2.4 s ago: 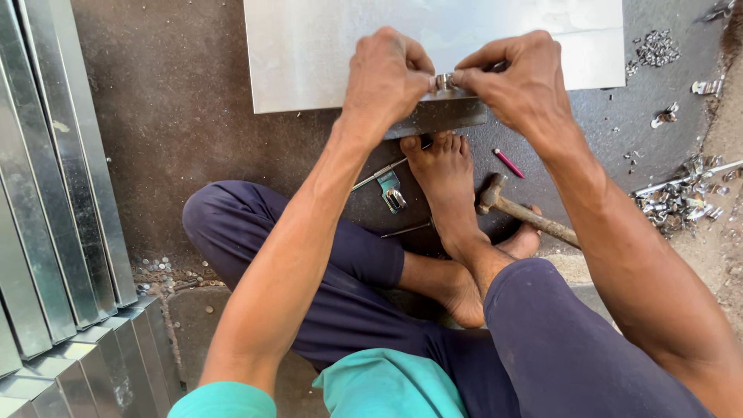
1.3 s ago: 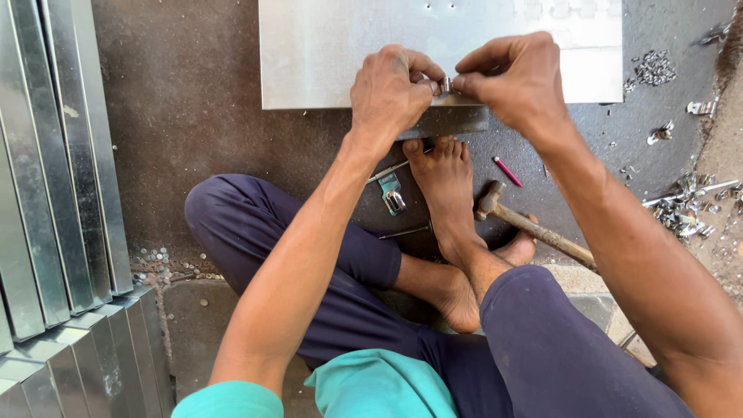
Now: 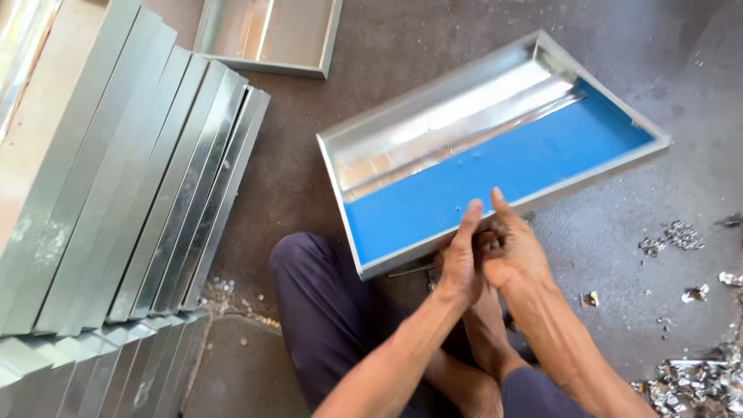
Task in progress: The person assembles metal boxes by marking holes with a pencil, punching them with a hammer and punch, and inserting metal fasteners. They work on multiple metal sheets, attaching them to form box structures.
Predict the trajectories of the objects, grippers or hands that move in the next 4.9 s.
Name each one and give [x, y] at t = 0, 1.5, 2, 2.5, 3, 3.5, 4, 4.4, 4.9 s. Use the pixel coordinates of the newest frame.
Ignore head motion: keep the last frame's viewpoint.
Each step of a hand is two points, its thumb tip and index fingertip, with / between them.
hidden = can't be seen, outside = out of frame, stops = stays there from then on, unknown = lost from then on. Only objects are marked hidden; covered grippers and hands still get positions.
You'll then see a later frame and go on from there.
metal box tray with blue lining: [488, 151] [470, 185] [460, 189] [463, 208] [466, 214] [467, 213] [480, 205] [493, 203] [510, 206]
wooden-handled hammer: [545, 358] [545, 358] [564, 408] [530, 311] [549, 304] [527, 308] [604, 241] [588, 226] [549, 301]
left hand: [473, 205]/[476, 210] [470, 263]/[465, 261] [460, 261]/[455, 252] [463, 263]/[451, 243] [463, 267]/[448, 247] [461, 265]/[448, 246] [438, 243]/[448, 247] [481, 259]/[479, 257] [478, 258]/[463, 240]
right hand: [496, 190]/[494, 204] [561, 263]/[567, 263] outside [542, 356]/[535, 361] [558, 363]/[555, 358] [565, 362]/[570, 376] [553, 283]/[581, 293] [543, 267]/[568, 268] [547, 339]/[550, 357]

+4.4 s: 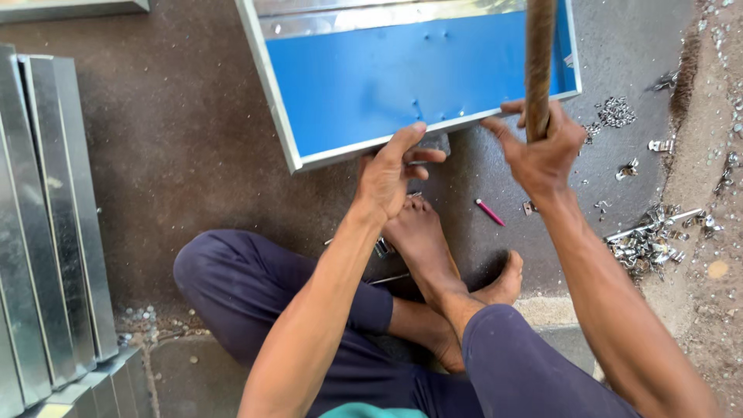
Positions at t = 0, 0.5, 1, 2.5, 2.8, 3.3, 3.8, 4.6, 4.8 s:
metal box tray with blue lining: [412, 56] [437, 54] [437, 49] [444, 12] [444, 12] [444, 12] [444, 12] [444, 12] outside
wooden-handled hammer: [539, 58] [497, 167] [619, 243] [620, 275] stops
small metal latch fastener: [529, 208] [529, 208] [529, 208] [510, 184] [510, 179] [516, 163] [505, 168] [512, 163] [505, 145]
left hand: [413, 138]/[411, 134] [409, 137]/[389, 117] [405, 135]/[394, 122] [507, 194]/[509, 176] [509, 191]/[507, 174] [510, 175]/[511, 167] [494, 172]/[498, 165] [483, 88]/[496, 34] [463, 90]/[488, 23]
right hand: [488, 127]/[516, 120] [498, 210]/[504, 224] [555, 242]/[542, 225] [600, 200]/[605, 195] [615, 175]/[619, 170] [568, 177]/[569, 172] [548, 173]/[547, 166] [532, 174]/[526, 152] [523, 154]/[522, 132]

